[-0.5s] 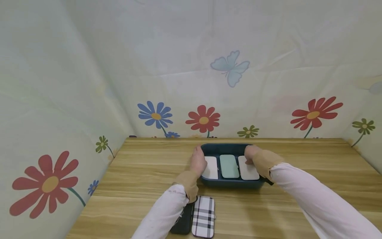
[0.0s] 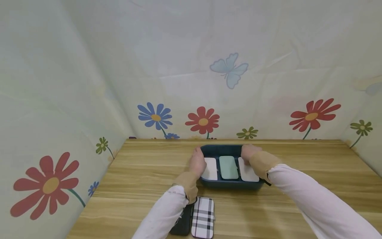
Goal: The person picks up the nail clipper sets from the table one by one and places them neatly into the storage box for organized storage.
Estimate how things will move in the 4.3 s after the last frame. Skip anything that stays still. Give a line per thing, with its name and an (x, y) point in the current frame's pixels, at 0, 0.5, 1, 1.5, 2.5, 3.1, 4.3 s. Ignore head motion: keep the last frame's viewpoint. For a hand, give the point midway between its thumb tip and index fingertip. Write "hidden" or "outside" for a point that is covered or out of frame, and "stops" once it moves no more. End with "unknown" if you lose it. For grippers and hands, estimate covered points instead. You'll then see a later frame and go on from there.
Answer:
left hand: (204, 153) (204, 153) (204, 152) (204, 153) (198, 146) (182, 164) (185, 198)
right hand: (247, 158) (248, 149) (256, 145) (256, 151) stops

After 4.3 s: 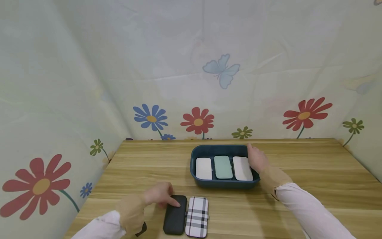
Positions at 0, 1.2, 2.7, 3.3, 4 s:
black nail clipper case: (175, 214) (175, 215) (170, 188) (174, 177) (189, 164)
left hand: (179, 198) (180, 200) (174, 177) (177, 165) (192, 153)

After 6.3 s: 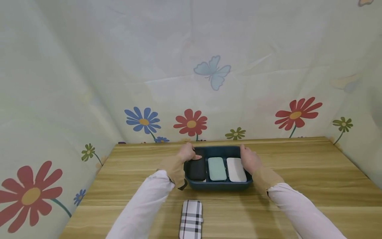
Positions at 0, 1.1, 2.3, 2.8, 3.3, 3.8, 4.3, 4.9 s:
left hand: (201, 153) (201, 155) (200, 156) (200, 156) (197, 155) (198, 152) (195, 149) (187, 156)

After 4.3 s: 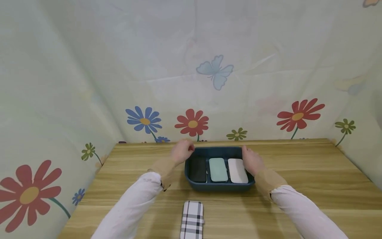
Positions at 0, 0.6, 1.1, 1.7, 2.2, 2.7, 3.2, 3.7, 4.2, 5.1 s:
left hand: (197, 150) (188, 156) (187, 162) (188, 166) (188, 171) (189, 178) (191, 185) (194, 196) (201, 207) (205, 215)

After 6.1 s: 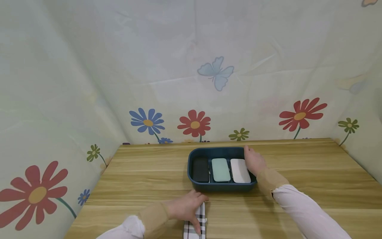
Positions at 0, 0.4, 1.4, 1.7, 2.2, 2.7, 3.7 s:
plaid nail clipper case: (195, 222) (194, 222) (196, 223) (197, 221) (200, 220) (202, 208) (205, 181)
left hand: (207, 212) (205, 214) (204, 215) (206, 213) (209, 210) (212, 196) (213, 170)

